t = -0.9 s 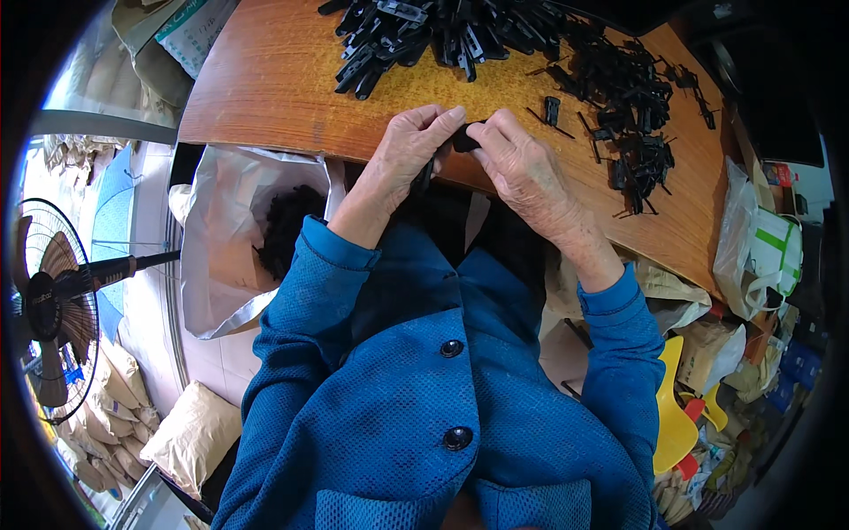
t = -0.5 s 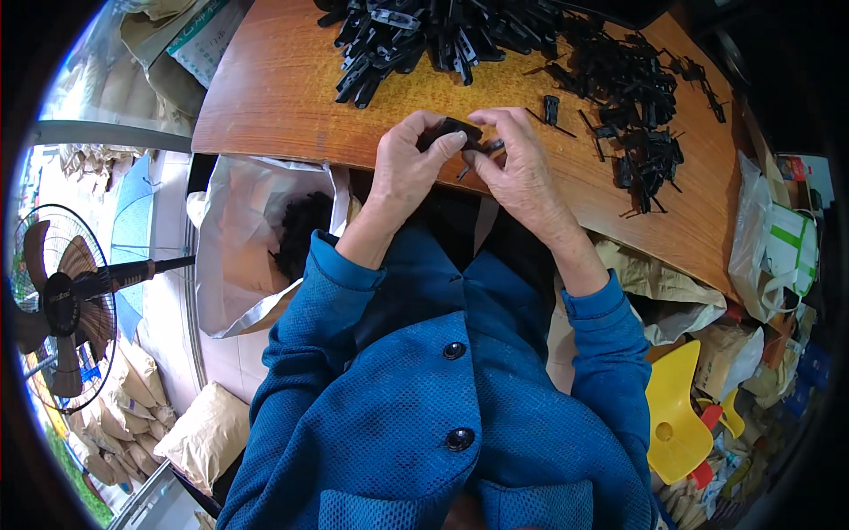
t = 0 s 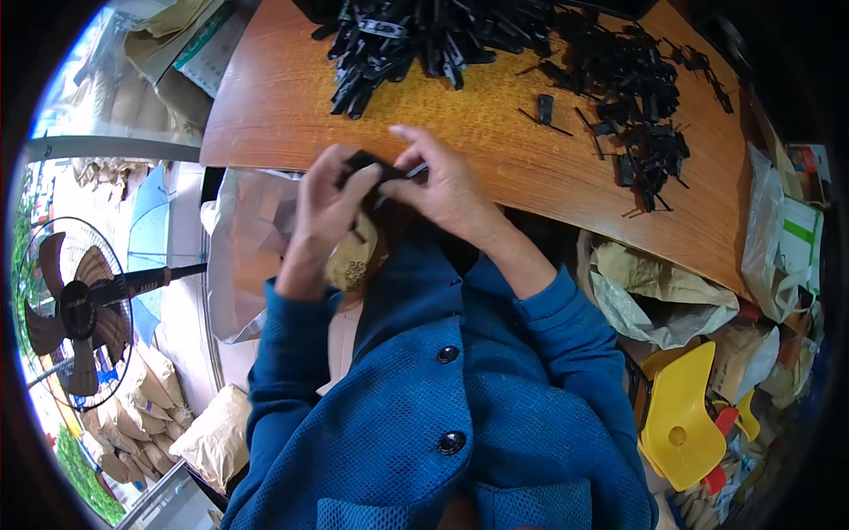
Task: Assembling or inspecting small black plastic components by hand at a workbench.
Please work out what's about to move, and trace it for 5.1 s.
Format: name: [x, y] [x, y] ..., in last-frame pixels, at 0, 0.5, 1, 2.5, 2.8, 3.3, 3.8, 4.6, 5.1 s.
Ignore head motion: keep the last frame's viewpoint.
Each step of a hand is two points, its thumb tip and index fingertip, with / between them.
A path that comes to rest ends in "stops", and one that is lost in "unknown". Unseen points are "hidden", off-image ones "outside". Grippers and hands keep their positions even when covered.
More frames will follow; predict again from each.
black plastic lever with pin: [544, 109] [547, 109] [507, 110] [480, 136] [484, 141] [486, 150] [476, 150] hidden hidden
long black plastic housing: hidden hidden hidden [473, 128] [480, 131] [473, 133] [453, 137] hidden hidden
black plastic lever with pin: [552, 72] [552, 72] [552, 72] [552, 72] [552, 72] [552, 72] [552, 72] [533, 102] [518, 125]
left hand: [370, 170]/[363, 161] [331, 111]/[322, 107] [378, 85]/[367, 71] [462, 129]/[481, 94] [469, 129]/[488, 98] [485, 135]/[480, 116] [463, 143]/[460, 122] [392, 96]/[390, 82] [366, 92]/[358, 84]
right hand: [392, 184]/[402, 132] [535, 115]/[559, 116] [497, 117]/[505, 104] [489, 150]/[501, 142] [491, 154]/[505, 144] [490, 157]/[501, 146] [470, 161]/[477, 144] [548, 68]/[544, 46] [514, 131]/[519, 113]

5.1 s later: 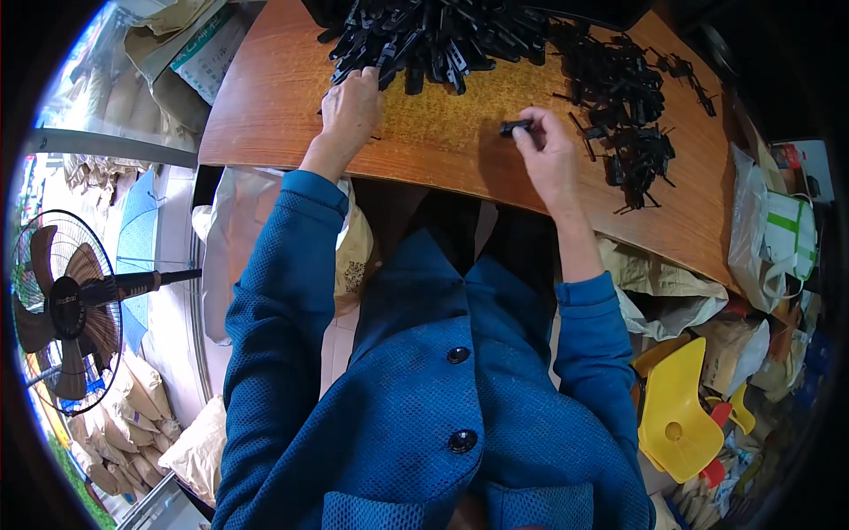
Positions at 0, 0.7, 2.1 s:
black plastic lever with pin: [516, 127] [519, 180] [462, 209]
long black plastic housing: hidden [485, 183] [438, 205]
left hand: [376, 91]/[368, 84] [487, 200]/[478, 198] [443, 215]/[441, 194]
right hand: [517, 129]/[522, 113] [514, 198]/[537, 183] [456, 224]/[464, 220]

